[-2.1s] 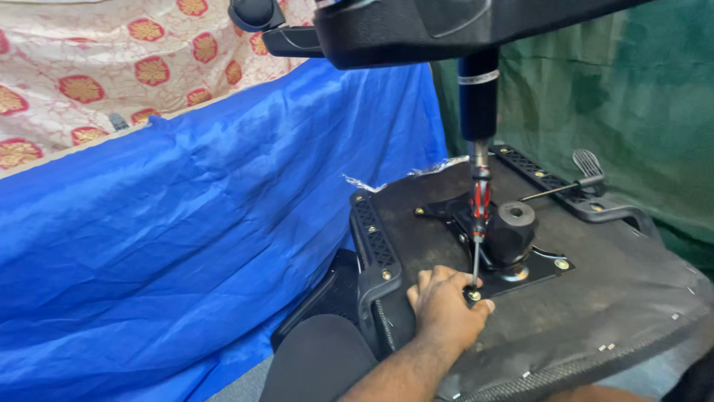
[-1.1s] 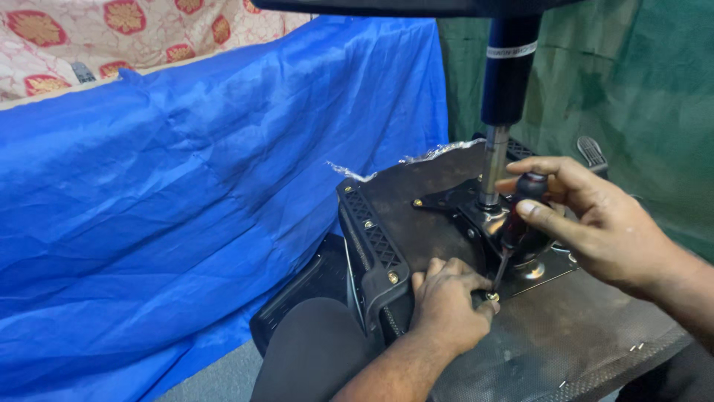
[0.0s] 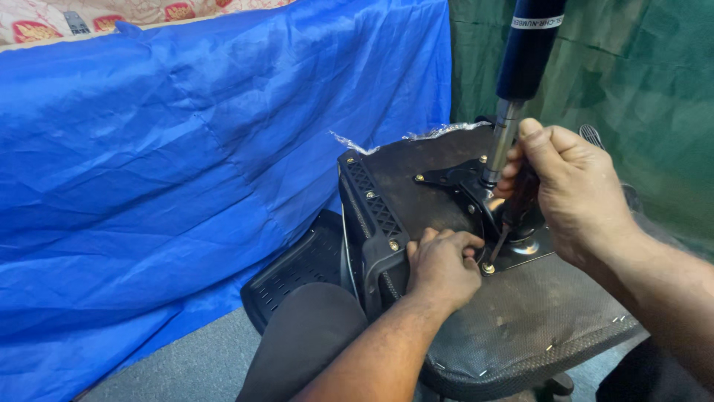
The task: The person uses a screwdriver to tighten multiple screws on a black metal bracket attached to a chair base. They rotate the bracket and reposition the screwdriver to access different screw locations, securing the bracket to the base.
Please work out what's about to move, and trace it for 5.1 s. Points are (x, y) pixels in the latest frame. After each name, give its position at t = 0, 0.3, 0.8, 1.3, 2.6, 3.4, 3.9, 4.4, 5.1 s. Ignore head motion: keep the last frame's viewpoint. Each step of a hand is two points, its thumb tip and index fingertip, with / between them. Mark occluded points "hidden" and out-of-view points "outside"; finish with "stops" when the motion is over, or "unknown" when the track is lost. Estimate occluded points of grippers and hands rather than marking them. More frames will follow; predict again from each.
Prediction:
red and black screwdriver: (513, 212) (512, 219) (493, 215) (499, 217) (509, 215) (514, 209) (509, 217) (500, 211) (488, 219)
brass screw: (489, 268) (468, 267) (446, 266) (467, 252) (522, 313) (553, 280) (566, 265) (549, 280) (539, 282)
left hand: (475, 266)/(483, 249) (479, 264)/(485, 248) (478, 261)/(490, 254) (472, 260)/(484, 253) (424, 270)/(362, 239) (400, 269)/(359, 237) (491, 297)/(474, 277) (487, 294)/(475, 278) (487, 291)/(478, 283)
right hand: (530, 125)/(517, 157) (533, 122)/(536, 173) (501, 129)/(498, 169) (515, 118)/(522, 165) (502, 135)/(506, 170) (543, 108)/(520, 150) (525, 123)/(511, 160) (495, 119)/(495, 164) (476, 142)/(477, 187)

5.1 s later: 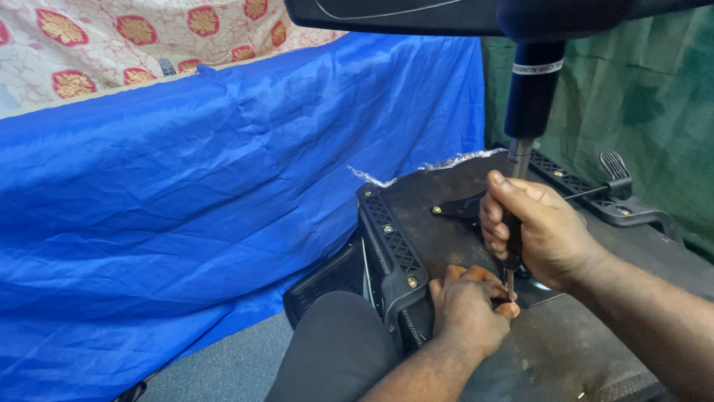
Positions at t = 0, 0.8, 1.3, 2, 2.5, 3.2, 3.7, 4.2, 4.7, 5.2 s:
red and black screwdriver: (512, 243) (530, 247) (532, 245) (532, 244) (531, 245) (526, 246) (530, 246) (529, 244) (515, 247) (527, 247)
right hand: (501, 173)/(502, 214) (525, 160)/(539, 203) (545, 175)/(531, 205) (555, 157)/(537, 191) (535, 151)/(541, 198) (537, 153)/(527, 196) (540, 169)/(524, 197) (529, 158)/(526, 196) (514, 181)/(499, 210) (526, 171)/(526, 210)

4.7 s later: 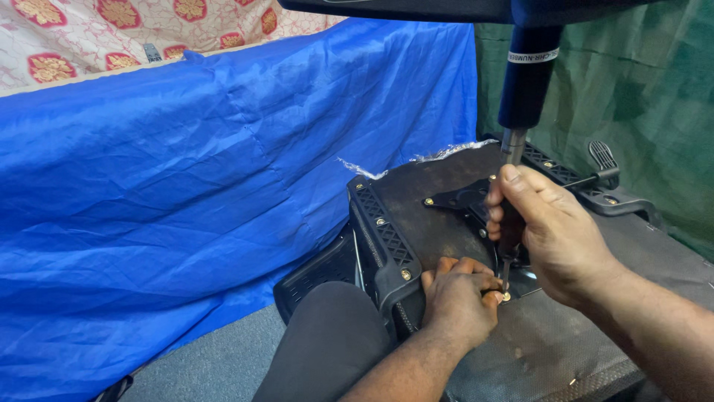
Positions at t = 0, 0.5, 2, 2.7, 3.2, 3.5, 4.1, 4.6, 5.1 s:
red and black screwdriver: (510, 238) (522, 237) (527, 237) (523, 235) (511, 234) (512, 237) (518, 235) (526, 238) (521, 230)
right hand: (510, 170)/(494, 200) (522, 161)/(521, 201) (532, 162)/(520, 186) (518, 160)/(526, 197) (522, 164)/(501, 191) (519, 167)/(507, 197) (530, 157)/(509, 188) (542, 161)/(531, 194) (533, 154)/(519, 192)

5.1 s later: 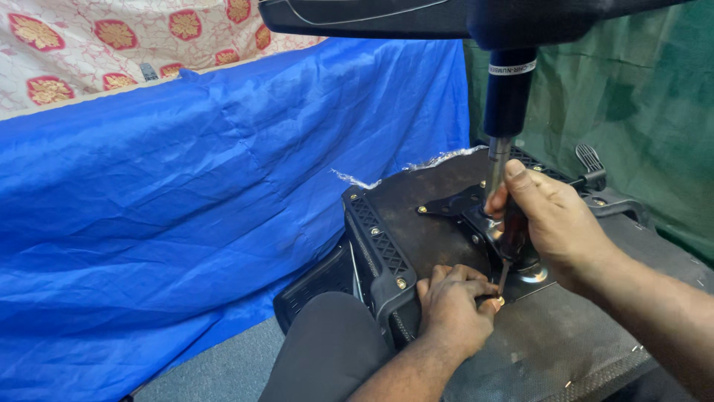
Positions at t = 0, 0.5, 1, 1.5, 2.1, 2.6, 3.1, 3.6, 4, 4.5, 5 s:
red and black screwdriver: (512, 240) (522, 247) (521, 245) (526, 246) (515, 245) (516, 239) (521, 245) (516, 242) (521, 245) (497, 243) (509, 245)
right hand: (520, 165)/(509, 202) (535, 170)/(528, 204) (530, 168)/(516, 184) (534, 168)/(547, 203) (527, 156)/(516, 193) (519, 151)/(516, 190) (537, 167)/(523, 206) (528, 161)/(509, 192) (548, 167)/(525, 198) (490, 174)/(482, 212) (508, 168)/(508, 210)

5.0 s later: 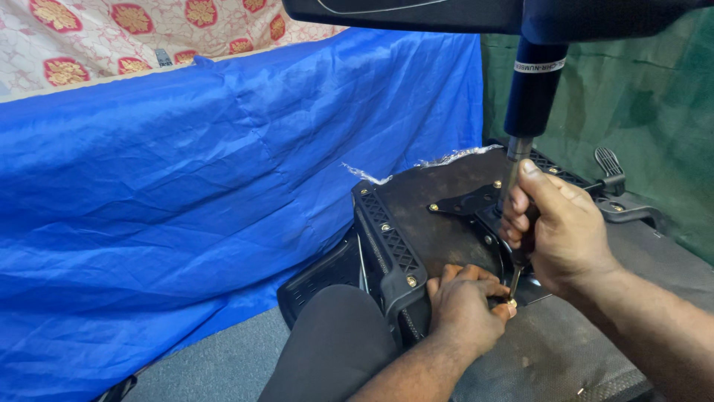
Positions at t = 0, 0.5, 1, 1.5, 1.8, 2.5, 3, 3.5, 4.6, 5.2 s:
right hand: (526, 167)/(524, 211) (535, 169)/(514, 192) (536, 157)/(539, 203) (535, 169)/(519, 185) (544, 166)/(544, 199) (534, 168)/(530, 206) (520, 166)/(519, 194) (507, 167)/(519, 206) (522, 161)/(510, 192) (544, 146)/(540, 189)

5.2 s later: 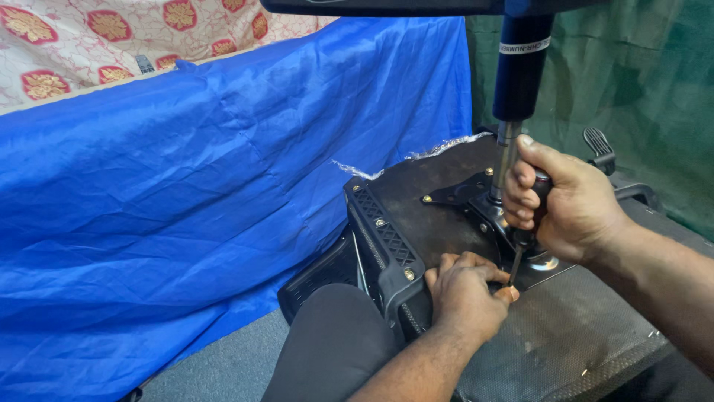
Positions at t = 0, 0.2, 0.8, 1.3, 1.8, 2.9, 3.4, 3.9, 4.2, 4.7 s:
red and black screwdriver: (528, 227) (530, 225) (533, 234) (521, 238) (529, 232) (528, 238) (512, 231) (530, 234) stops
right hand: (538, 130)/(536, 174) (541, 131)/(534, 173) (517, 159)/(518, 191) (506, 168)/(524, 203) (534, 150)/(528, 184) (545, 155)/(532, 192) (505, 159)/(504, 191) (556, 146)/(539, 181) (524, 143)/(533, 185) (545, 154)/(523, 188)

